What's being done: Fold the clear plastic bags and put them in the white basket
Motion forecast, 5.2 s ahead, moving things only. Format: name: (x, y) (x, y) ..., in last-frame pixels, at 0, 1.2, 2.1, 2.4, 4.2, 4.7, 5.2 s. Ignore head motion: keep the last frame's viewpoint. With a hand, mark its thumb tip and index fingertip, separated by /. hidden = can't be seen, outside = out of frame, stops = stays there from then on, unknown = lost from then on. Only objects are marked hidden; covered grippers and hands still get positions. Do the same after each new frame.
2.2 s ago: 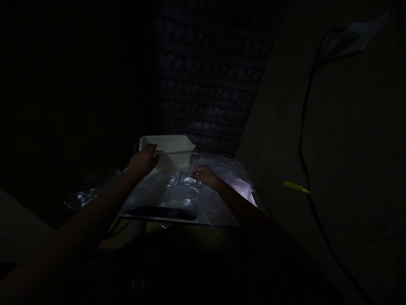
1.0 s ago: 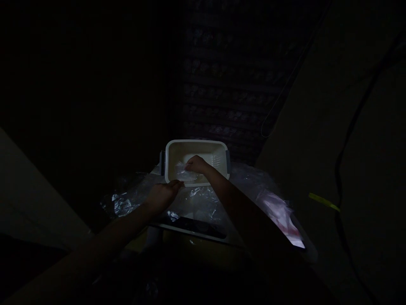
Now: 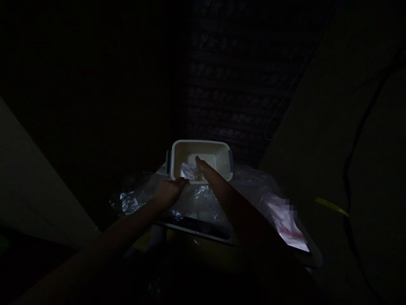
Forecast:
large clear plastic bag: (202, 202) (206, 194) (201, 192) (202, 192) (221, 195) (221, 196) (212, 197)
left hand: (180, 188)/(187, 182) (194, 184)/(190, 178) (207, 169)/(202, 173) (209, 169)/(202, 173) (205, 190)/(205, 191) (204, 198)/(201, 189) (199, 187)/(196, 189)
right hand: (196, 154)/(196, 161) (230, 177)/(225, 178) (215, 193)/(212, 179) (217, 187)/(214, 181) (239, 168)/(238, 170) (230, 179)/(227, 170) (230, 191)/(227, 189)

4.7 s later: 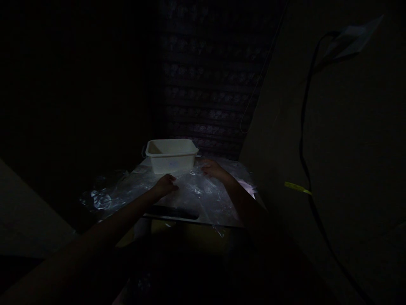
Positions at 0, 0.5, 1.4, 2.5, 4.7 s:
large clear plastic bag: (195, 186) (188, 188) (198, 188) (205, 198) (203, 197)
left hand: (178, 189)/(175, 181) (172, 180)/(170, 182) (186, 205)/(192, 194) (190, 197)/(195, 185) (203, 225)/(205, 207)
right hand: (201, 170)/(199, 163) (203, 181)/(201, 180) (201, 171)/(198, 172) (207, 176)/(203, 171) unknown

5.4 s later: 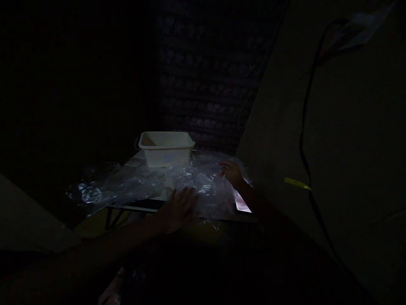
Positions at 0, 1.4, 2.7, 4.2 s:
large clear plastic bag: (202, 188) (196, 188) stops
left hand: (194, 213)/(198, 195) (182, 180)/(183, 177) (180, 181)/(179, 184) (174, 179)/(174, 174)
right hand: (223, 169)/(218, 163) (185, 210)/(187, 210) unknown

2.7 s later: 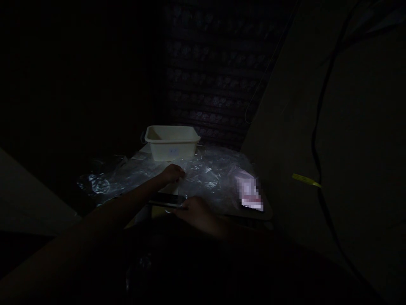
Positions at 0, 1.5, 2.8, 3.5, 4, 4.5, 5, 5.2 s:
large clear plastic bag: (200, 183) (199, 182) (204, 185) (202, 187) (202, 189) (205, 190) (206, 190) (207, 193)
left hand: (185, 175)/(184, 178) (180, 173)/(180, 168) (208, 195)/(213, 183) (193, 177)/(196, 168) (202, 170)/(202, 171) (200, 176)/(198, 176) (199, 171)/(204, 166) (202, 174)/(207, 169)

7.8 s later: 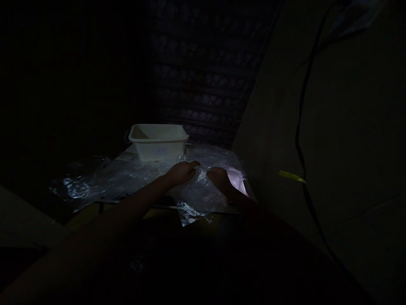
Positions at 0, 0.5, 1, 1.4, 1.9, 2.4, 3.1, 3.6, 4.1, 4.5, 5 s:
large clear plastic bag: (199, 192) (194, 189) (190, 190) (190, 189) (192, 186) (192, 185) (184, 185) stops
left hand: (195, 171)/(199, 165) (166, 189)/(175, 181) (169, 197)/(177, 194) (168, 217)/(184, 205) (180, 212)/(194, 205) (173, 200)/(180, 195) (165, 192)/(169, 182) (167, 186)/(167, 187) (168, 184)/(166, 187) (168, 187)/(169, 189) (169, 189)/(168, 191)
right hand: (209, 174)/(209, 180) (207, 178)/(207, 173) (199, 184)/(193, 172) (194, 165)/(192, 166) (205, 164)/(201, 154) (213, 188)/(206, 180) (200, 188)/(195, 188) (201, 183)/(198, 183) (201, 184)/(199, 186) (199, 185)/(198, 187) (199, 186)/(199, 190)

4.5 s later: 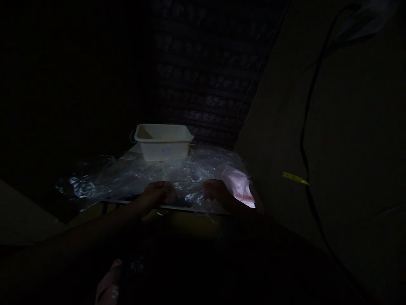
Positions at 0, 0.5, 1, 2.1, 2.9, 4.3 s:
left hand: (173, 188)/(173, 190) (174, 190)/(173, 192) (173, 188)/(171, 190) (176, 184)/(177, 193) (177, 188)/(176, 190) (168, 198)/(172, 196)
right hand: (204, 186)/(202, 189) (204, 187)/(203, 191) (204, 189)/(204, 190) (200, 187)/(202, 194) (200, 180)/(204, 188) (203, 201)/(203, 197)

